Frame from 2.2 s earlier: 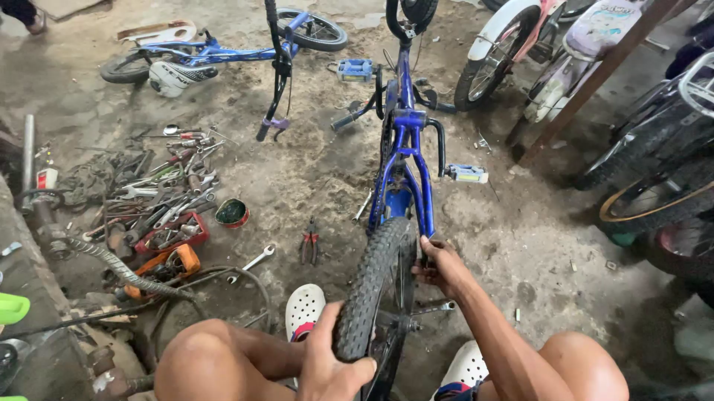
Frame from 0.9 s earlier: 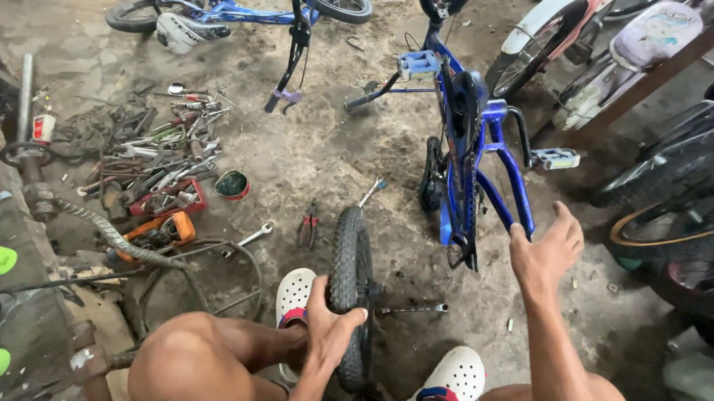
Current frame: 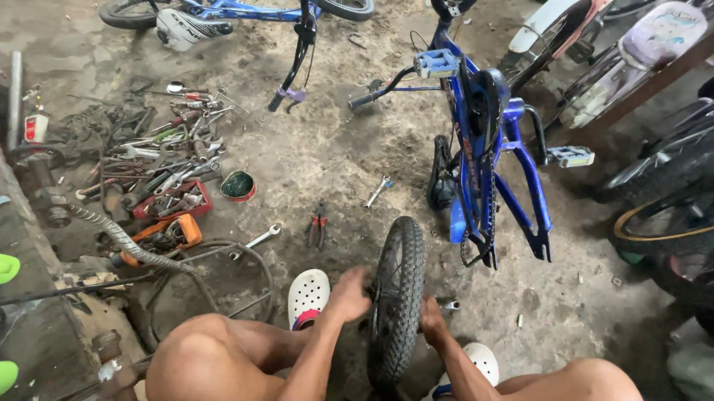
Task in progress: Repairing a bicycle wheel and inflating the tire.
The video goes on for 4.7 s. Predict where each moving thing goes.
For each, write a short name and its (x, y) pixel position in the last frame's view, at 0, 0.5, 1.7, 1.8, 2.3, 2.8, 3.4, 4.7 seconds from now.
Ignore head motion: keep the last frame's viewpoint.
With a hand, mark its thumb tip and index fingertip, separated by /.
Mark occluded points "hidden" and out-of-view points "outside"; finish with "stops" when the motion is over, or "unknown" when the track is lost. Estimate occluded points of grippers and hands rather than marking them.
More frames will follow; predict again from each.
black bicycle wheel with knobby tire: (397, 303) (394, 300) (395, 294) (396, 289) (417, 296) (419, 292) (397, 290) (370, 289)
left hand: (372, 290)/(370, 266) (387, 319)/(371, 274) (362, 291)/(363, 295) (365, 292)/(367, 290) (373, 295)/(373, 288) (371, 294)/(376, 288) (367, 290)/(369, 287) (341, 290)/(344, 296)
right hand: (418, 306)/(413, 294) (421, 299)/(414, 298) (416, 295)/(420, 306) (424, 284)/(417, 281) (426, 284)/(431, 289) (437, 287)/(432, 282) (421, 280)/(416, 281) (424, 257)/(418, 257)

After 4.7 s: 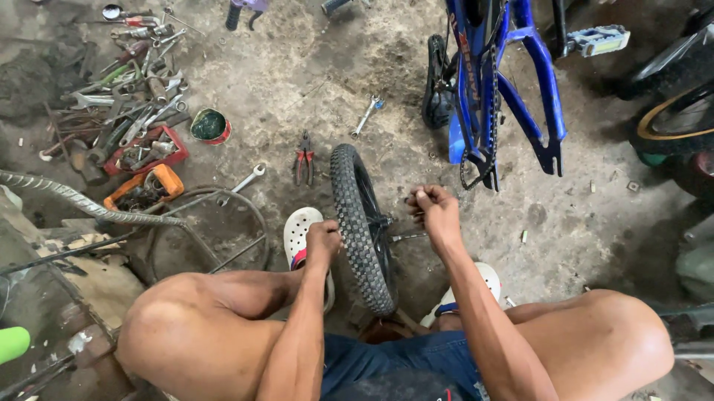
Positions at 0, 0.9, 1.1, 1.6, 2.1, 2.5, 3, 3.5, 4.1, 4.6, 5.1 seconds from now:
black bicycle wheel with knobby tire: (364, 228) (367, 230) (367, 230) (365, 230) (365, 233) (366, 234) (365, 231) (377, 233) (413, 229) (408, 223) (424, 182)
left hand: (333, 233)/(337, 239) (391, 203)/(407, 174) (392, 200)/(405, 172) (359, 192)/(332, 167) (358, 194)/(336, 168) (360, 195)/(338, 169) (360, 193)/(337, 168) (378, 192)/(356, 168) (364, 219)/(362, 208) (344, 214)/(338, 203) (267, 224)/(309, 208)
right hand: (420, 192)/(413, 192) (411, 186)/(392, 183) (406, 185)/(385, 187) (444, 214)/(444, 203) (395, 215)/(396, 220) (395, 216)/(399, 222) (395, 219)/(398, 220) (402, 213)/(405, 218) (427, 201)/(459, 201) (440, 210)/(450, 205) (585, 198)/(541, 191)

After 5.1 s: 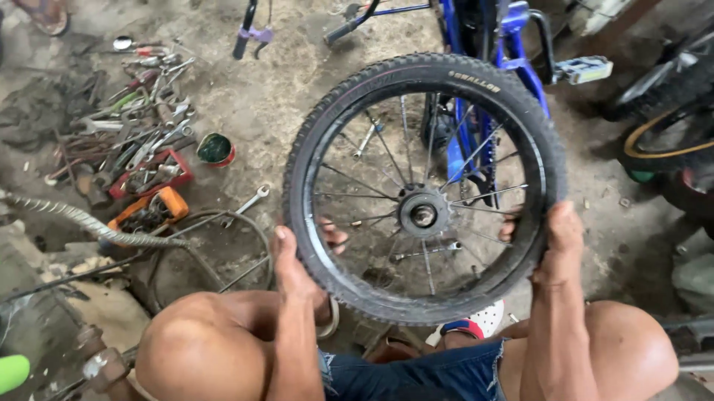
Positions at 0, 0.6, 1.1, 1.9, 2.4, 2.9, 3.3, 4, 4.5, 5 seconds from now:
black bicycle wheel with knobby tire: (424, 192) (406, 207) (409, 198) (398, 222) (395, 229) (388, 227) (404, 267) (409, 264) (405, 263) (388, 255)
left hand: (276, 231)/(315, 218) (289, 219)/(299, 218) (279, 233)/(290, 221) (340, 245)/(348, 255) (412, 269)/(410, 258) (439, 280)/(434, 261) (446, 258)/(447, 254) (456, 268)/(458, 266) (444, 266)/(443, 264) (425, 281)/(417, 264)
right hand: (571, 203)/(531, 200) (535, 204)/(504, 214) (549, 213)/(513, 215) (443, 215)/(455, 172) (401, 190)/(417, 162) (397, 216)/(398, 170) (424, 252)/(443, 215) (441, 243)/(456, 213) (428, 229)/(442, 204) (391, 231)/(403, 204)

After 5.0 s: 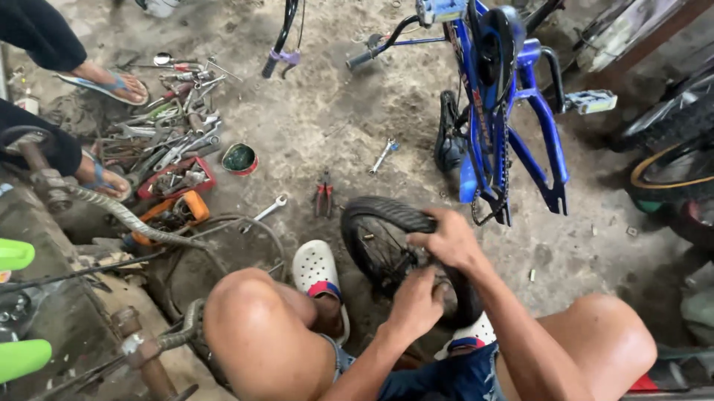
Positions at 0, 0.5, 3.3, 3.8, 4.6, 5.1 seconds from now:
black bicycle wheel with knobby tire: (408, 261) (375, 211) (369, 216) stops
metal floor pump with green hose: hidden hidden outside outside outside (553, 240)
left hand: (446, 285)/(438, 269) (416, 344)/(410, 332) unknown
right hand: (415, 235)/(425, 211) (393, 259)/(377, 232) outside outside unknown

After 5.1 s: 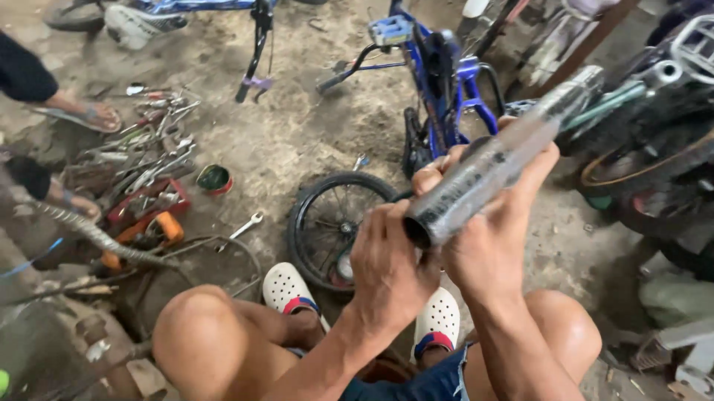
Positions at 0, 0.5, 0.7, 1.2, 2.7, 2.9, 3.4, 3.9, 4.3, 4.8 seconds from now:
metal floor pump with green hose: (446, 212) (253, 223) (211, 253) (212, 218) (178, 301) (190, 308) (194, 273) (230, 313) (219, 319) (210, 296)
left hand: (435, 241)/(414, 202) (283, 235)/(272, 222) (230, 223)/(196, 204) (219, 189)/(200, 175) (166, 285)/(161, 274) (185, 272)/(158, 271) (212, 264)/(164, 259) (284, 321)/(263, 320) (355, 251)/(338, 211) (304, 224)/(305, 202)
right hand: (435, 173)/(505, 130) (398, 140)/(392, 130) (440, 127)/(439, 133) (430, 119)/(424, 127) (362, 172)/(357, 181) (347, 189)/(346, 197) (353, 189)/(353, 194) (383, 195)/(382, 198) (366, 231)/(364, 236) (390, 251)/(400, 258)

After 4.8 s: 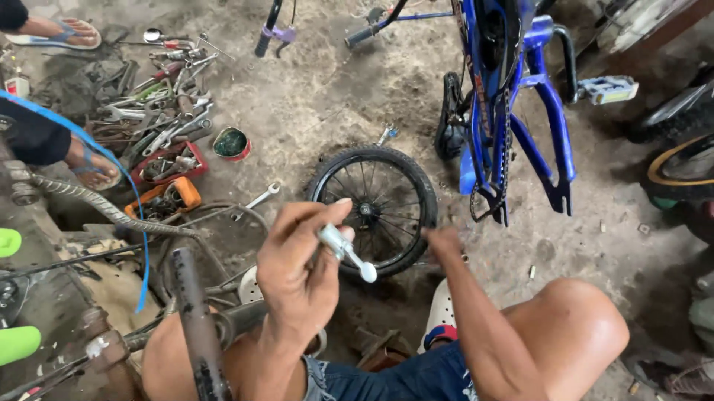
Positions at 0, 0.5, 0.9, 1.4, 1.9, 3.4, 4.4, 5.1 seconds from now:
black bicycle wheel with knobby tire: (371, 209) (376, 206) (393, 186) (408, 201) (405, 206) (398, 213) (407, 217) (403, 216)
metal floor pump with green hose: (229, 323) (204, 338) (254, 334) (277, 316) (269, 309) (281, 325) (295, 320) (285, 321)
left hand: (343, 232)/(346, 208) (322, 247)/(282, 204) (354, 228)/(351, 219) (425, 248)/(425, 244) (433, 240)/(432, 237) (436, 244)/(435, 245) (446, 256)/(439, 256) (443, 259)/(441, 255)
right hand: (422, 232)/(432, 239) (407, 239)/(405, 240) (415, 184)/(432, 160) (453, 234)/(478, 181) (466, 252)/(485, 227) (453, 267)/(473, 252) (460, 276)/(482, 256) (463, 273)/(481, 249)

